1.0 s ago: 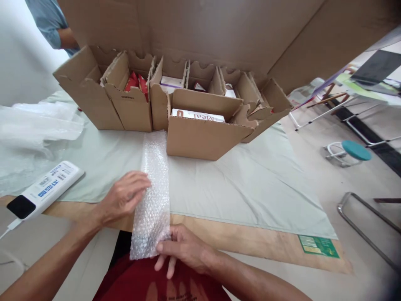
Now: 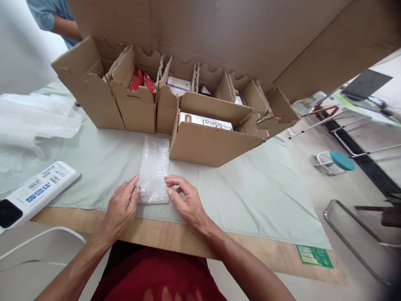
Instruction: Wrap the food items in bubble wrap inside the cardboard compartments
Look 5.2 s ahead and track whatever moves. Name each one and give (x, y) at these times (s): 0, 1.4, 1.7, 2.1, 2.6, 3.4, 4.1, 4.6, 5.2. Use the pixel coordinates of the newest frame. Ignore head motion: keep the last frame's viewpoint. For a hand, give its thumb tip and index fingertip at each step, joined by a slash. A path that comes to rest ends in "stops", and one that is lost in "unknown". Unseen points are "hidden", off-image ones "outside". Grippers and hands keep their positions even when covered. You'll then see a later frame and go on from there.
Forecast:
bubble wrap sheet: (154, 171) (152, 174) (152, 178) (153, 174) (153, 194) (354, 80) (245, 127) (245, 127) (279, 134)
left hand: (138, 187)/(138, 175) (142, 186)/(140, 183) (144, 198)/(144, 188) (144, 176)/(139, 169) (149, 194)/(142, 177) (183, 200)/(181, 177) (185, 201)/(189, 193) (188, 185)/(187, 172) (188, 151)/(180, 136)
right hand: (167, 191)/(162, 185) (162, 197)/(157, 185) (160, 195)/(152, 189) (158, 194)/(151, 185) (161, 202)/(157, 191) (303, 107)/(312, 91) (236, 129)/(236, 122) (234, 128)/(235, 122) (233, 154)/(233, 145)

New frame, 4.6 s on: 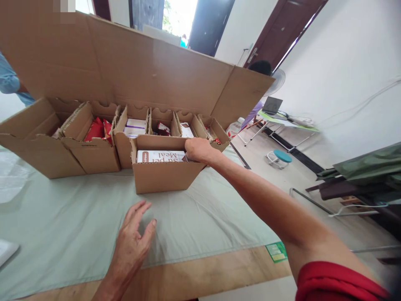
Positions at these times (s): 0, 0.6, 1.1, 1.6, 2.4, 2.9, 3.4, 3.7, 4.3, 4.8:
bubble wrap sheet: (187, 156) (201, 162) (201, 162) (201, 162) (201, 162) (201, 162) hidden hidden hidden hidden
cardboard bin with Super Meal carton: (166, 166) (167, 168) (166, 165) (176, 158) (214, 203) (228, 207) (247, 160) (235, 148) (227, 142) (227, 142)
cardboard bin with rice cracker packet: (214, 134) (214, 134) (214, 134) (214, 134) (214, 134) (214, 134) (214, 134) (214, 134) (214, 134) (231, 168)
left hand: (151, 218)/(151, 204) (149, 183)/(141, 170) (145, 185)/(133, 169) (142, 187)/(133, 171) (182, 211)/(178, 196) (198, 210)/(188, 189) (193, 223)/(196, 207) (193, 226)/(199, 212) (194, 228)/(200, 218) (187, 213)/(186, 199)
right hand: (185, 155)/(186, 149) (188, 177)/(188, 168) (200, 187)/(199, 176) (211, 185)/(209, 175) (234, 245)/(250, 214) unknown

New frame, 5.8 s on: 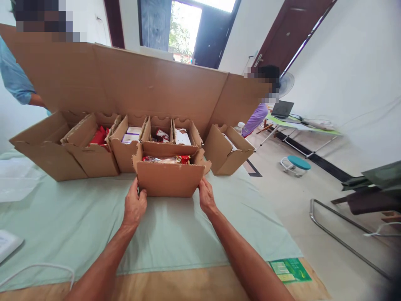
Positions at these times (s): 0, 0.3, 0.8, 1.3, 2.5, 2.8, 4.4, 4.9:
bubble wrap sheet: hidden hidden hidden outside (129, 234) (155, 232) (158, 246) (155, 228)
bubble wrap sheet: hidden hidden hidden outside (87, 221) (38, 232) (43, 211) (43, 211)
left hand: (146, 187)/(143, 175) (135, 204)/(132, 190) (132, 232)/(137, 212) unknown
right hand: (197, 174)/(190, 178) (196, 197)/(193, 200) (25, 205)/(17, 210) outside (142, 213)/(147, 212) (176, 219)/(180, 221) (175, 229)/(177, 238) (189, 208)/(185, 209)

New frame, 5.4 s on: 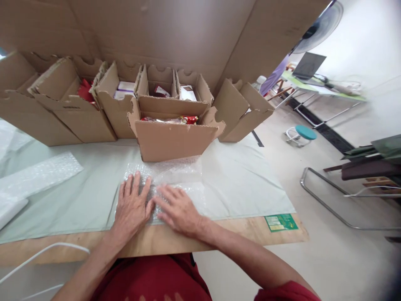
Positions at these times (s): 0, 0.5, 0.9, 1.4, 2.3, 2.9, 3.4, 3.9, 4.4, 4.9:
bubble wrap sheet: (164, 186) (160, 193) (158, 198) (158, 198) (157, 197) (156, 198) (157, 196) (162, 196) (166, 193) (164, 192)
left hand: (150, 194)/(149, 178) (157, 209)/(163, 196) (159, 200)/(157, 181) (156, 200)/(156, 179) (162, 196)/(155, 178) (158, 200)/(151, 180) (153, 221)/(153, 197) (131, 218)/(137, 204) (130, 196)/(128, 199) (130, 192)/(124, 183)
right hand: (159, 210)/(156, 197) (176, 209)/(174, 193) (161, 197)/(162, 176) (169, 192)/(174, 171) (161, 193)/(165, 174) (174, 202)/(181, 181) (209, 218)/(197, 209) (206, 204)/(199, 205) (203, 198)/(204, 185) (200, 194)/(201, 176)

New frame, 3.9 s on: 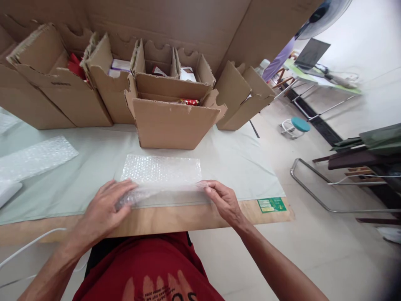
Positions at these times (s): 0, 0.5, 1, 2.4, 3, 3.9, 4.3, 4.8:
bubble wrap sheet: (163, 180) (166, 177) (164, 176) (162, 199) (156, 178) (155, 183) (155, 179) (153, 193)
left hand: (132, 201)/(138, 187) (130, 180)/(128, 183) (130, 176)/(123, 168) (138, 228)/(158, 206) (147, 195)/(145, 181) (142, 202)/(146, 196) (144, 188)/(142, 181) (150, 192)/(152, 184)
right hand: (206, 187)/(199, 188) (202, 182)/(204, 170) (199, 179)/(200, 162) (179, 243)/(170, 220) (175, 204)/(166, 195) (171, 193)/(165, 188) (165, 197)/(158, 194) (163, 198)/(158, 193)

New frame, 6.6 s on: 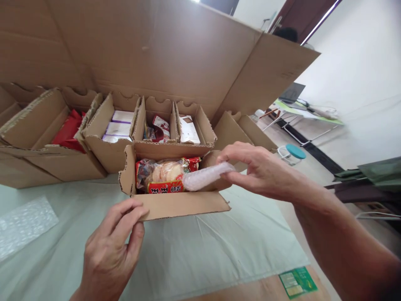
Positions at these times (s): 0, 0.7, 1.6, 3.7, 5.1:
cardboard bin with rice cracker packet: (172, 181) (171, 181) (176, 195) (224, 181) (233, 143)
bubble wrap sheet: (207, 176) (193, 184) (208, 200) stops
left hand: (135, 216)/(147, 210) (136, 212)/(147, 203) (147, 221)/(139, 194) (254, 275)/(246, 224) (201, 214)/(196, 196)
right hand: (225, 168)/(219, 169) (200, 180)/(192, 183) (209, 217)/(205, 204) (284, 177)/(242, 159) (203, 155)/(198, 142)

